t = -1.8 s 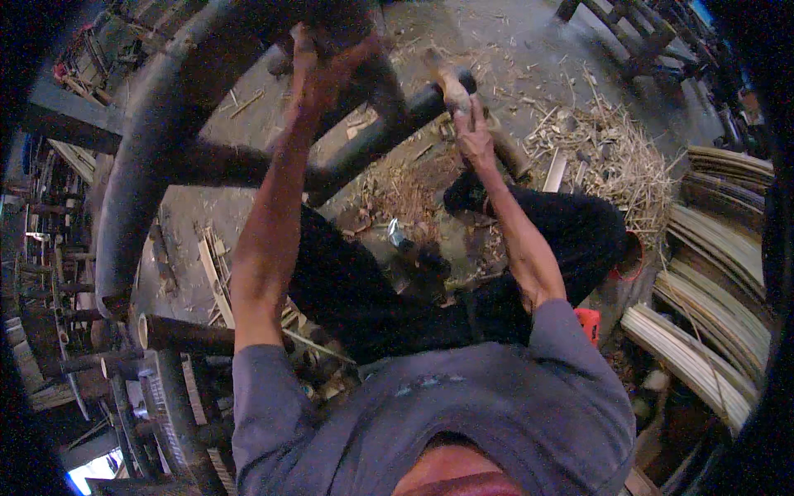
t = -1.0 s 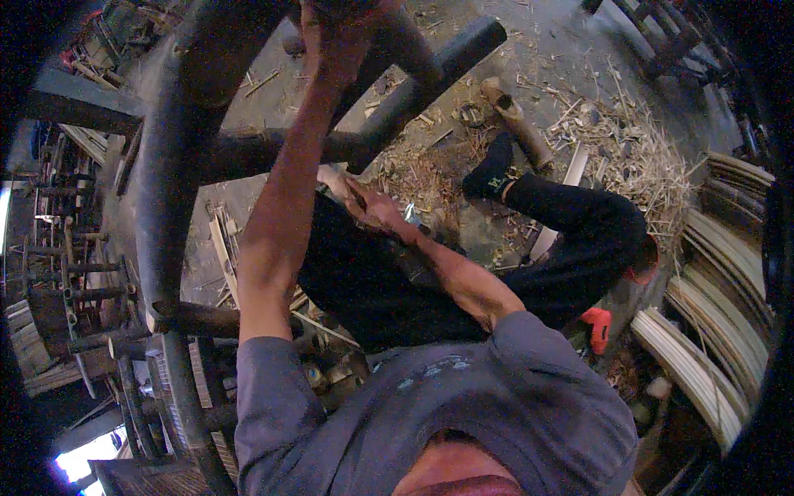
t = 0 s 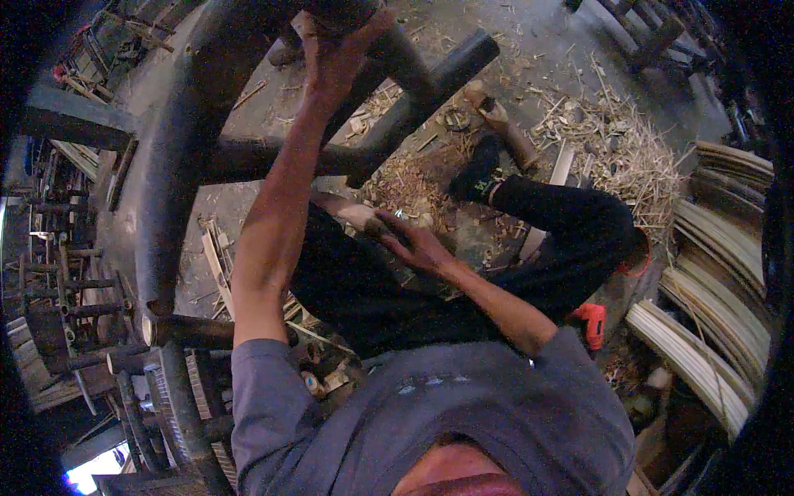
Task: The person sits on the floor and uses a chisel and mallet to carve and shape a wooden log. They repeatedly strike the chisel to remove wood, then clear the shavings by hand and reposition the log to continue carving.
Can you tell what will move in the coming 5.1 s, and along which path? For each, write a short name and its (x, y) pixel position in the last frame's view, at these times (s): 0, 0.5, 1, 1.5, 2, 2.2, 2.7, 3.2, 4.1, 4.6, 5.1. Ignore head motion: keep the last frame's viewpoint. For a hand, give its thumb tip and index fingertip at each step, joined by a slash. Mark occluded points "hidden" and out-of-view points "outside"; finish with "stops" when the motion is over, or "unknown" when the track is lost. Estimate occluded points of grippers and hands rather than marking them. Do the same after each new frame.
ladder-like dark bamboo frame section: (248, 99) (201, 117) (187, 118) (203, 120) (212, 118) (214, 118) (201, 123) (192, 116) (150, 185) (180, 172) (200, 225)
dark bamboo pole with round holes: (416, 102) (368, 128) (368, 140) (383, 114) (394, 102) (393, 101) (391, 103) (376, 130) (360, 150) stops
pale wooden club mallet: (354, 216) (426, 73) (432, 108) (315, 216) (321, 209) (325, 201) (376, 203) (404, 83) (480, 100) (527, 128) hidden
left hand: (385, 35)/(362, 10) (352, 44)/(328, 16) (354, 51)/(324, 18) (361, 26)/(348, 8) (365, 26)/(346, 5) (367, 26)/(344, 5) (348, 30)/(322, 7) (371, 41)/(338, 8) (294, 57)/(286, 23) (201, 106)/(216, 104) (205, 196)/(209, 202)
right hand: (386, 242)/(381, 215) (438, 110)/(455, 85) (444, 139)/(456, 116) (327, 238)/(314, 213) (332, 230)/(330, 204) (339, 226)/(340, 197) (413, 234)/(415, 205) (422, 114)/(434, 93) (480, 122)/(497, 109) (526, 133)/(539, 125) (413, 138)/(398, 105)

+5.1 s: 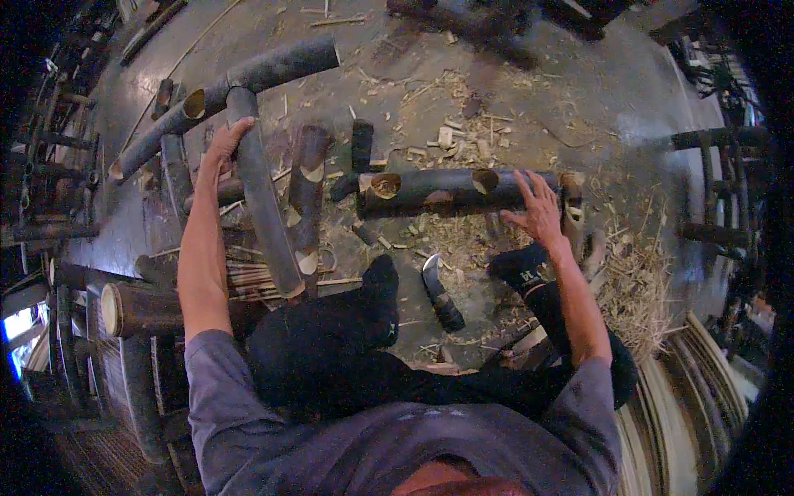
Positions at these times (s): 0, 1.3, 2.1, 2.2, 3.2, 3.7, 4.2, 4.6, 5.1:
ladder-like dark bamboo frame section: (230, 155) (219, 182) stops
dark bamboo pole with round holes: (457, 191) (511, 122) (524, 145) (524, 145) (524, 145) (524, 145) (524, 145) (517, 166) (560, 153)
bamboo chair frame with two protruding posts: (465, 25) (465, 25) (445, 2) (448, 3) (452, 10) (444, 30) (482, 33) stops
black cordless drill: (359, 155) (343, 171) (337, 189) (338, 191) (338, 166) (346, 163) (360, 181) (353, 195) (338, 185)
left hand: (251, 120)/(250, 125) (359, 146)/(355, 125) (338, 164)/(334, 146) (340, 163)/(336, 146) (326, 154)/(322, 138) (351, 150)/(348, 133) (365, 165)/(365, 147) (358, 183)/(358, 167) (368, 144)/(369, 128)
right hand: (511, 208)/(522, 171) (544, 153)/(552, 120) outside outside outside (489, 37)/(514, 28) (535, 137)/(543, 107) (540, 183)/(531, 143) (616, 173)/(622, 146)

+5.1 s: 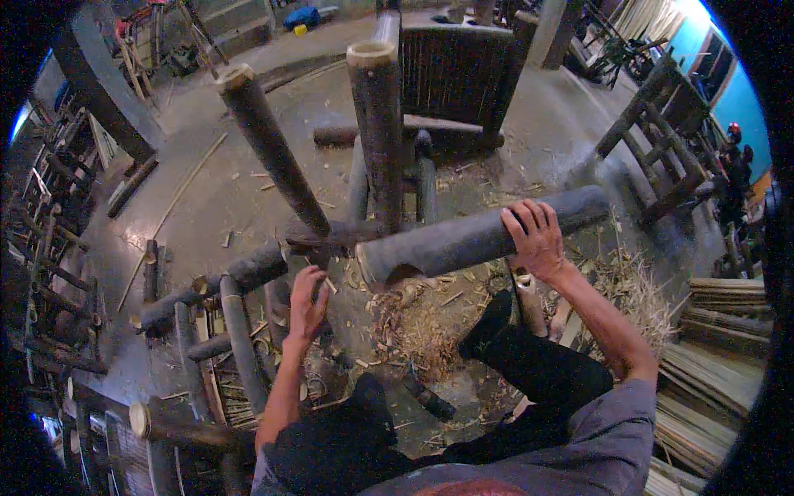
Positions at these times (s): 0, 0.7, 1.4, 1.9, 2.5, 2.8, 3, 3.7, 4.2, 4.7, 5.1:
dark bamboo pole with round holes: (481, 238) (434, 32) (414, 28) (424, 28) (414, 27) (412, 29) (428, 56) (484, 186) (353, 209) (422, 323) (412, 306)
black cordless drill: (323, 332) (323, 332) (323, 332) (323, 332) (323, 332) (323, 332) (323, 332) (323, 332) (323, 332) (323, 332) (305, 302)
left hand: (324, 285)/(322, 273) (273, 71)/(300, 77) (312, 48)/(273, 27) (314, 63)/(317, 11) (310, 63)/(316, 9) (309, 58)/(313, 5) (324, 64)/(318, 17) (484, 163)/(437, 121) (454, 305)/(445, 273) (335, 339)/(332, 343) (322, 303)/(298, 306)
right hand: (518, 232)/(507, 210) (444, 60)/outside (443, 53)/outside outside outside outside unknown

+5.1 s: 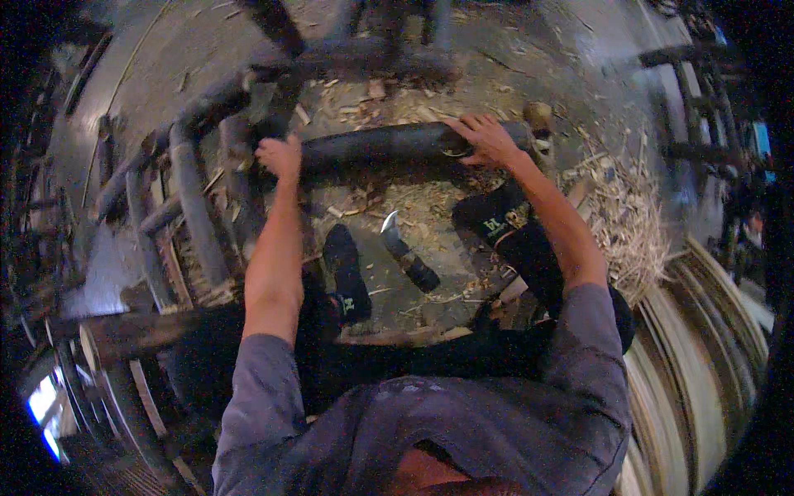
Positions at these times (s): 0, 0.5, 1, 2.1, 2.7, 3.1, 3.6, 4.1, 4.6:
dark bamboo pole with round holes: (403, 144) (412, 139) (417, 138) (364, 140) (377, 160) (383, 177) (395, 169) (355, 149) (385, 157)
short notched tan bamboo piece: (540, 139) (541, 148) (544, 158) (421, 205) (428, 224) stops
curved knife with black handle: (407, 254) (407, 254) (407, 254) (407, 254) (408, 258) (408, 260) (631, 349) (598, 335) hidden
black cordless drill: (268, 136) (284, 102) (280, 117) stops
left hand: (291, 137)/(262, 143) (288, 119)/(267, 102) (405, 149)/(412, 115) (342, 144)/(360, 121) (376, 185)/(378, 140) (382, 192)/(383, 155) (382, 191)/(385, 150) (353, 174)/(346, 138) (371, 182)/(367, 143)
right hand: (468, 159)/(447, 118) (534, 139)/(553, 125) (535, 177)/(561, 165) (408, 216)/(441, 188) (402, 252)/(407, 225) (406, 268)/(404, 242) (619, 368)/(627, 322) (588, 342)/(602, 332) (597, 321)/(600, 313)

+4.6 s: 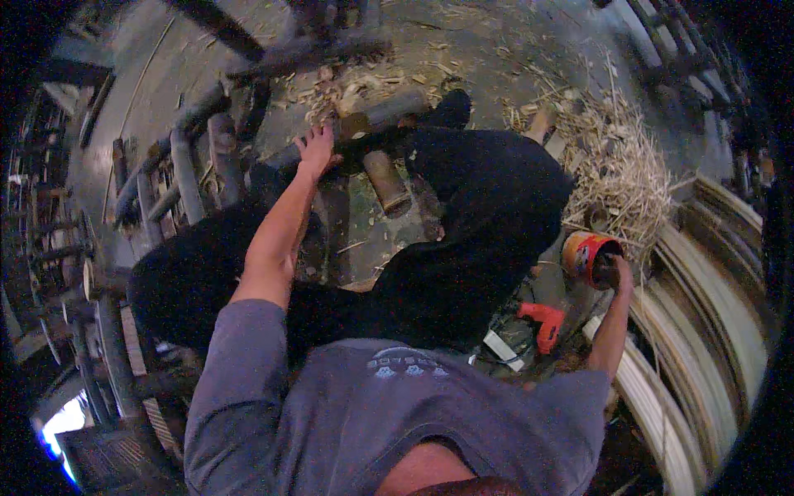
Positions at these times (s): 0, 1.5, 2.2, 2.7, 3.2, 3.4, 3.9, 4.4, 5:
dark-handled gouge chisel: (607, 269) (374, 152) (394, 142) (390, 142) (390, 133) (385, 149) (399, 135) (396, 132) (345, 166)
left hand: (335, 157)/(324, 122) (385, 143)/(383, 160) (405, 132)/(391, 149) (398, 137)/(393, 159) (398, 117)/(392, 139) (395, 142)/(380, 160) (393, 113)/(400, 139) (376, 111)/(386, 130) (362, 139)/(348, 154)
right hand: (607, 262)/(610, 254) (353, 170)/(375, 139) (388, 156)/(392, 153) (382, 165)/(393, 143) (378, 147)/(386, 127) (375, 170)/(386, 156) (392, 144)/(395, 130) (394, 145)/(383, 127) (328, 167)/(338, 146)

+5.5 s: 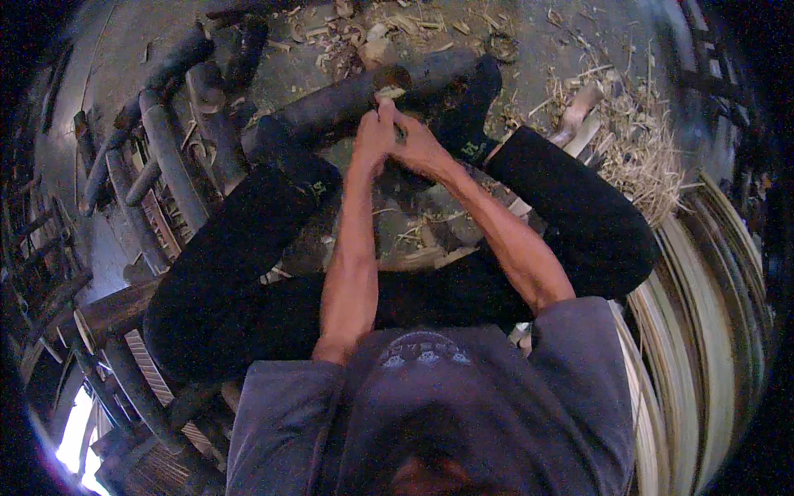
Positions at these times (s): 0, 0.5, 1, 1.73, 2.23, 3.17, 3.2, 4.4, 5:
dark-handled gouge chisel: (397, 131) (356, 107) (354, 105) (372, 104) (432, 75) (456, 6) outside (394, 35) (402, 43)
left hand: (389, 98)/(384, 122) (373, 84)/(352, 103) (371, 85)/(351, 96) (397, 90)/(377, 93) (420, 58)/(428, 80) (320, 19)/(317, 20) (316, 19)/(314, 20) outside outside/(378, 1)
right hand: (378, 139)/(380, 102) (332, 105)/(368, 80) (330, 106)/(360, 82) (354, 95)/(365, 80) (425, 93)/(410, 67) (499, 25)/outside outside outside outside

